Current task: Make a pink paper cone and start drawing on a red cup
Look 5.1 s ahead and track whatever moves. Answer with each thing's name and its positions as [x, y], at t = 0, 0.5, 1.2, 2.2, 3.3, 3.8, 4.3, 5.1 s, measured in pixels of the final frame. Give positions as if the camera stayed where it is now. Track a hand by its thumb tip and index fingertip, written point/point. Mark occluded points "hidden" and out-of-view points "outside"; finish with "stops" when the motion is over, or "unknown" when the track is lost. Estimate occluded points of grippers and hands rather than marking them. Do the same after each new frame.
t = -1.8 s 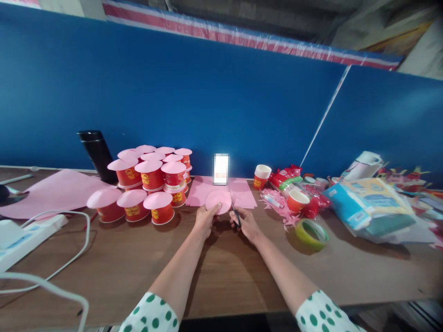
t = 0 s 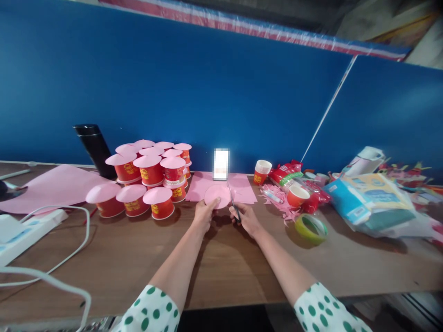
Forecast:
black-handled scissors: [235, 208] [235, 208] [235, 207] [248, 197] [240, 200] [241, 202] [235, 205] [234, 205]
right hand: [230, 207]/[229, 210] [230, 208]/[229, 210] [230, 207]/[228, 209] [243, 197]/[241, 196] [236, 201]/[241, 202] [236, 203]/[241, 207] [231, 207]/[238, 204] [229, 210]/[232, 203]

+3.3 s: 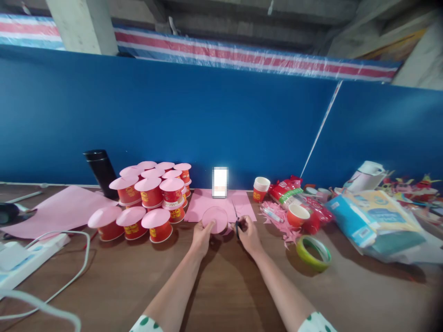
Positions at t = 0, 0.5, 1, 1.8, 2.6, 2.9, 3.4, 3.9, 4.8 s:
black-handled scissors: [238, 221] [239, 223] [232, 227] stops
right hand: [234, 223]/[239, 223] [234, 225]/[239, 228] [228, 230]/[236, 226] [227, 233]/[230, 224] [226, 233]/[228, 225] [225, 236]/[224, 226] [226, 233]/[224, 226] [227, 232]/[225, 225] [228, 232]/[224, 229]

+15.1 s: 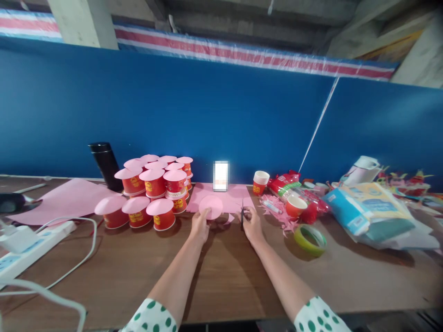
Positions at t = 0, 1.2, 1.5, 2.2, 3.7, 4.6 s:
black-handled scissors: [243, 212] [243, 211] [243, 212] [240, 210] [237, 211] [234, 213]
right hand: [236, 212]/[241, 210] [237, 213]/[243, 206] [237, 214]/[243, 206] [236, 215]/[241, 204] [236, 216]/[239, 202] [233, 218]/[231, 211]

